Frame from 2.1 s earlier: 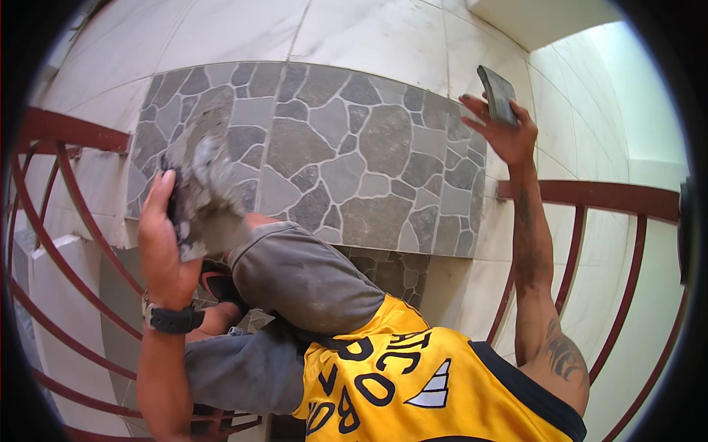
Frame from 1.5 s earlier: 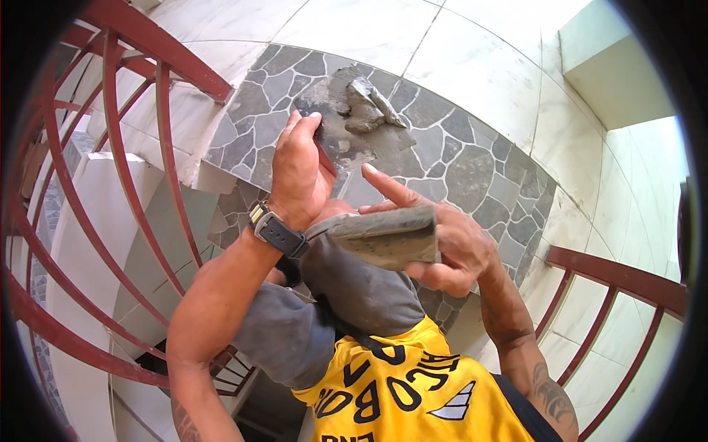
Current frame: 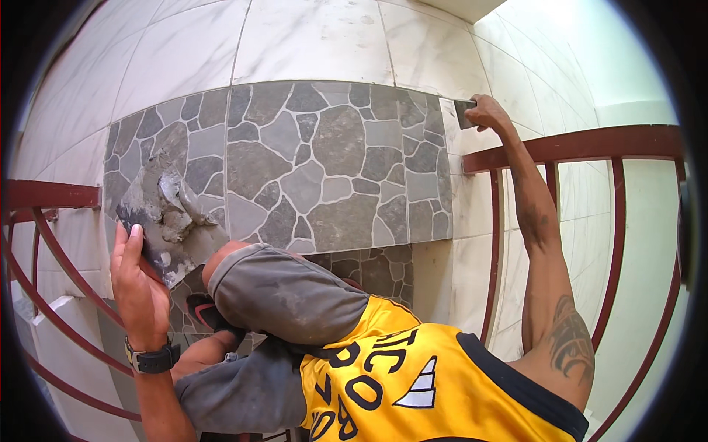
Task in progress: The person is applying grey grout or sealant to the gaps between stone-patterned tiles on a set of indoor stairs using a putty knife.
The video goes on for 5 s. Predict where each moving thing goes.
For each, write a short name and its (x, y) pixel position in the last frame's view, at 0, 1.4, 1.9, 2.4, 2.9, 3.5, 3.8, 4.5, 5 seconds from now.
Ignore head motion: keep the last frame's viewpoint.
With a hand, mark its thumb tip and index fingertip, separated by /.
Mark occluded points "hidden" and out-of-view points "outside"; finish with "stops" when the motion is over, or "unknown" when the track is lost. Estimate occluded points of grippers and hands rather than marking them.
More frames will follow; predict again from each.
flat metal plate loaded with grey grout: (171, 219) (170, 223) (163, 227) (165, 226) (179, 213) (200, 211) (206, 216) (231, 208) (216, 218)
small dark putty knife: (466, 114) (454, 115) (412, 91) (425, 87) (455, 107) (462, 104) (449, 97) (292, 184) (386, 144)
left hand: (130, 230)/(133, 213) (129, 236)/(130, 218) (127, 238)/(128, 218) (125, 239)/(127, 219) (140, 222)/(139, 209) (159, 217)/(158, 201) (165, 215)/(165, 200) (196, 200)/(209, 176) (172, 215)/(177, 191)
right hand: (469, 112)/(471, 112) (460, 106)/(464, 111) (410, 81)/(418, 84) (430, 83)/(430, 80) (455, 97)/(462, 102) (467, 94)/(459, 104) (459, 93)/(449, 95) (336, 202)/(281, 175) (409, 158)/(386, 131)

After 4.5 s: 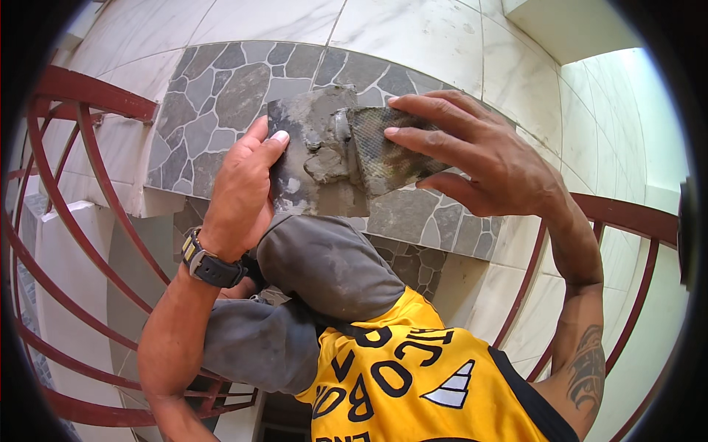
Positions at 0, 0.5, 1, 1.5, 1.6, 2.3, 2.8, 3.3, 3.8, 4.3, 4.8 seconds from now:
flat metal plate loaded with grey grout: (319, 152) (295, 159) (270, 169) (270, 167) (271, 167) (278, 168) (286, 167) (284, 171) (279, 178) (263, 156) (268, 150)
small dark putty knife: (396, 148) (476, 147) (532, 147) (524, 145) (518, 146) (524, 137) (517, 155) (521, 162) (522, 162) (534, 131) (519, 136)
left hand: (288, 131)/(302, 115) (252, 137)/(260, 119) (226, 157)/(234, 135) (223, 155)/(230, 135) (224, 155)/(230, 136) (234, 154)/(241, 135) (242, 150)/(254, 131) (237, 154)/(244, 133) (232, 164)/(238, 141) (218, 148)/(221, 129) (223, 139)/(228, 123)
right hand: (428, 181)/(395, 134) (495, 166)/(478, 135) (540, 162)/(537, 143) (534, 158)/(528, 142) (531, 157)/(524, 141) (536, 145)/(528, 134) (534, 164)/(524, 149) (532, 168)/(526, 155) (535, 174)/(530, 159) (534, 132)/(540, 139) (530, 145)/(526, 140)

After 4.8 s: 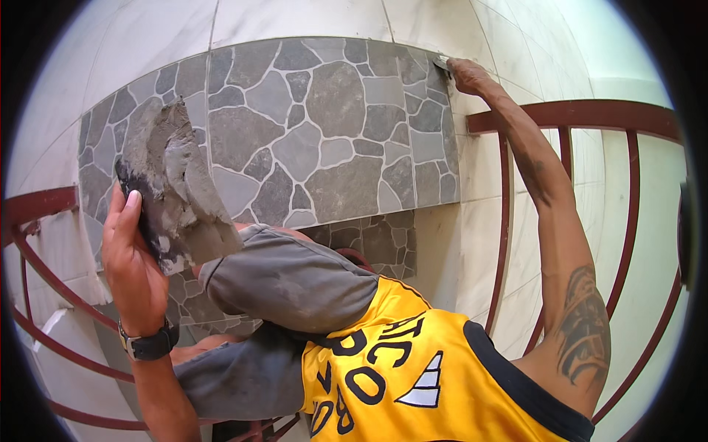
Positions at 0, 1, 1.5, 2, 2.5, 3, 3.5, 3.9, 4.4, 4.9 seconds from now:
flat metal plate loaded with grey grout: (175, 190) (252, 121) (240, 114) (228, 118) (231, 142) (235, 142) (241, 134) stops
small dark putty knife: (442, 66) (472, 144) (501, 174) (499, 194) (512, 201) (503, 200) (458, 164) (479, 163) (455, 182) (454, 180)
left hand: (124, 204)/(128, 182) (205, 97)/(225, 79) (201, 97)/(215, 78) (194, 105)/(202, 89) (200, 132)/(213, 117) (207, 130)/(222, 117) (209, 125)/(218, 109) (207, 121)/(220, 106) (208, 117)/(222, 101) (210, 115)/(225, 100)
right hand: (457, 71)/(451, 68) (478, 138)/(483, 139) (523, 180)/(503, 171) (523, 204)/(501, 190) (534, 215)/(510, 197) (513, 200)/(501, 197) (452, 178)/(460, 168) (471, 170)/(482, 164) (457, 189)/(470, 180) (458, 186)/(471, 179)

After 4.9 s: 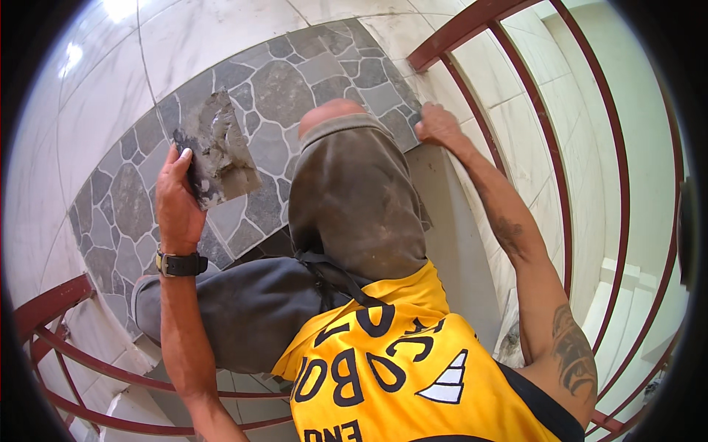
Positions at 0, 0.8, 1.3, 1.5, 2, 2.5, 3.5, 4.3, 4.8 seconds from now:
flat metal plate loaded with grey grout: (217, 151) (221, 152) (218, 153) (222, 151) (219, 152) (219, 152) (201, 168) stops
small dark putty knife: (417, 119) (416, 103) (408, 77) (392, 86) (403, 74) (406, 66) hidden (374, 38) (392, 76)
left hand: (183, 153)/(188, 135) (187, 153)/(195, 134) (189, 152)/(201, 131) (191, 150)/(202, 130) (188, 149)/(200, 129) (187, 150)/(199, 127) (173, 174)/(179, 154) stops
right hand: (422, 123)/(432, 113) (418, 103)/(427, 97) (406, 84)/(415, 87) (398, 85)/(406, 84) (409, 71)/(416, 74) (402, 68)/(414, 77) (375, 59)/(386, 60) (382, 41)/(384, 40) (414, 80)/(401, 75)

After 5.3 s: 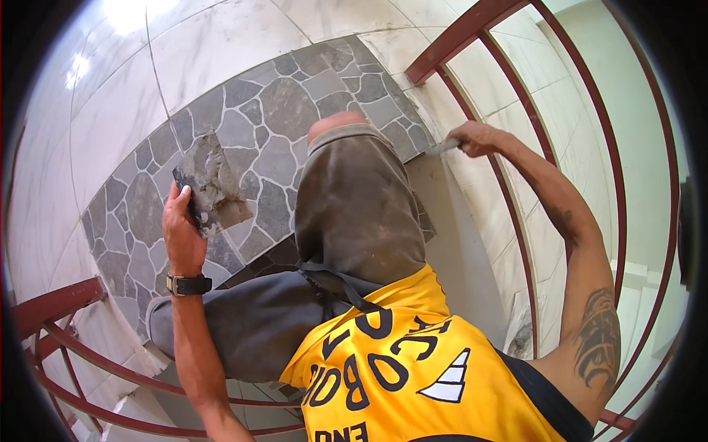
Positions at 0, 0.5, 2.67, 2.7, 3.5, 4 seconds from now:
small dark putty knife: (442, 147) (422, 90) (441, 115) (440, 113) (416, 85) (418, 89)
right hand: (466, 140)/(456, 138) (429, 94)/(425, 88) (438, 109)/(440, 104) (436, 107)/(439, 102) (415, 84)/(417, 76) (416, 84)/(418, 80)

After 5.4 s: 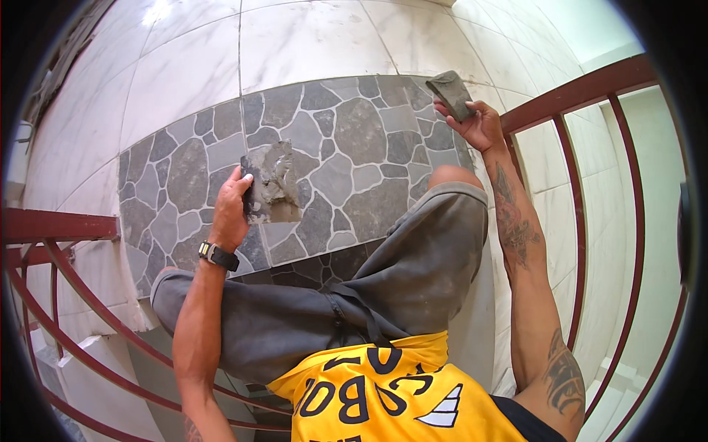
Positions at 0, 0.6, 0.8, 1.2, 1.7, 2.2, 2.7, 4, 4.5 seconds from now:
flat metal plate loaded with grey grout: (271, 182) (285, 195) stops
small dark putty knife: (451, 96) (445, 88) (437, 92) (419, 89) (418, 94) (424, 105) (408, 90) (407, 102) (436, 113)
left hand: (248, 176)/(258, 162) (268, 184)/(276, 173) (266, 184)/(275, 173) (264, 184)/(270, 174) (265, 184)/(270, 174) (265, 184)/(273, 175) (266, 184)/(267, 174) (266, 184)/(273, 174) (268, 183)/(275, 172)
right hand: (469, 101)/(444, 93) (468, 81)/(438, 80) (460, 87)/(432, 84) (436, 100)/(415, 82) (440, 97)/(413, 88) (444, 105)/(419, 95) (428, 88)/(403, 78) (410, 104)/(419, 105) (442, 98)/(441, 117)

